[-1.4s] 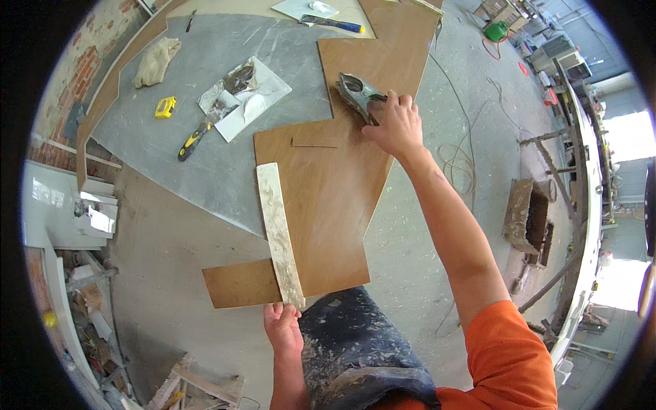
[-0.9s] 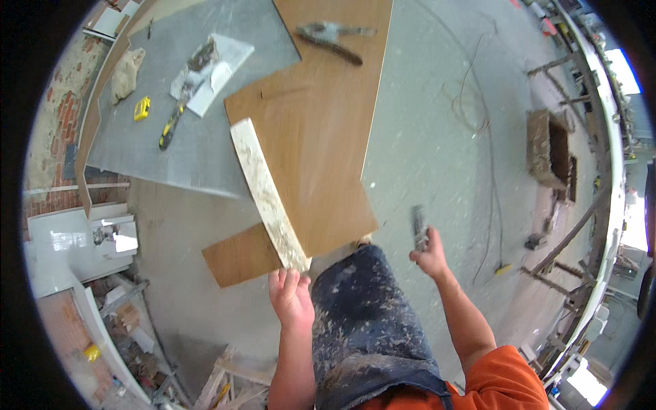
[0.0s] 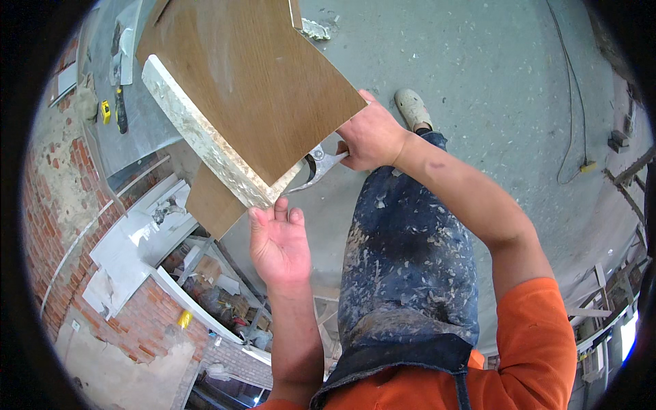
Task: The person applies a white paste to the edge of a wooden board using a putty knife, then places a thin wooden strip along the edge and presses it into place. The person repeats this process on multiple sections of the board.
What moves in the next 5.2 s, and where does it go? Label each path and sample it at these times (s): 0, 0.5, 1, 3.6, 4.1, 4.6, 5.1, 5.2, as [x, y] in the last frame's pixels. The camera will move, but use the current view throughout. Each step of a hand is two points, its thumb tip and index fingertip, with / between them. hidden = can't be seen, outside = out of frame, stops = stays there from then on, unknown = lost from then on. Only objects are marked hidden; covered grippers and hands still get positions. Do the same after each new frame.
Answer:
metal spring clamp: [321, 164] [301, 188] stops
left hand: [246, 213]/[256, 200] [268, 206]/[269, 202] [319, 234]/[322, 215] unknown
right hand: [345, 148]/[326, 124] [372, 178]/[367, 129] [467, 298]/[467, 264] unknown

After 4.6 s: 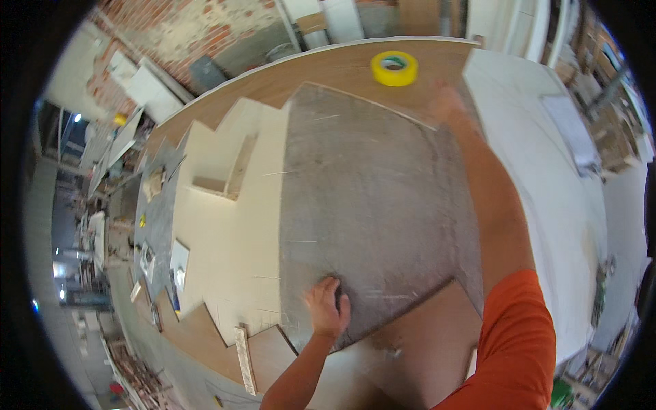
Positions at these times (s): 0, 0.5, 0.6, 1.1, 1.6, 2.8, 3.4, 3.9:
yellow roll of tape: [394, 68] [394, 68] [394, 68] outside outside [137, 384] [91, 364] [92, 361]
left hand: [345, 296]/[339, 281] [353, 302]/[345, 285] [355, 297]/[347, 281] [286, 342]/[291, 327] outside [130, 392]/[129, 393] [101, 380]/[101, 380] [96, 374]/[98, 376]
right hand: [436, 98]/[437, 92] [427, 88]/[426, 74] [441, 93]/[440, 81] [354, 379]/[349, 364] outside [148, 390]/[144, 377] [111, 386]/[103, 379] [108, 386]/[100, 378]

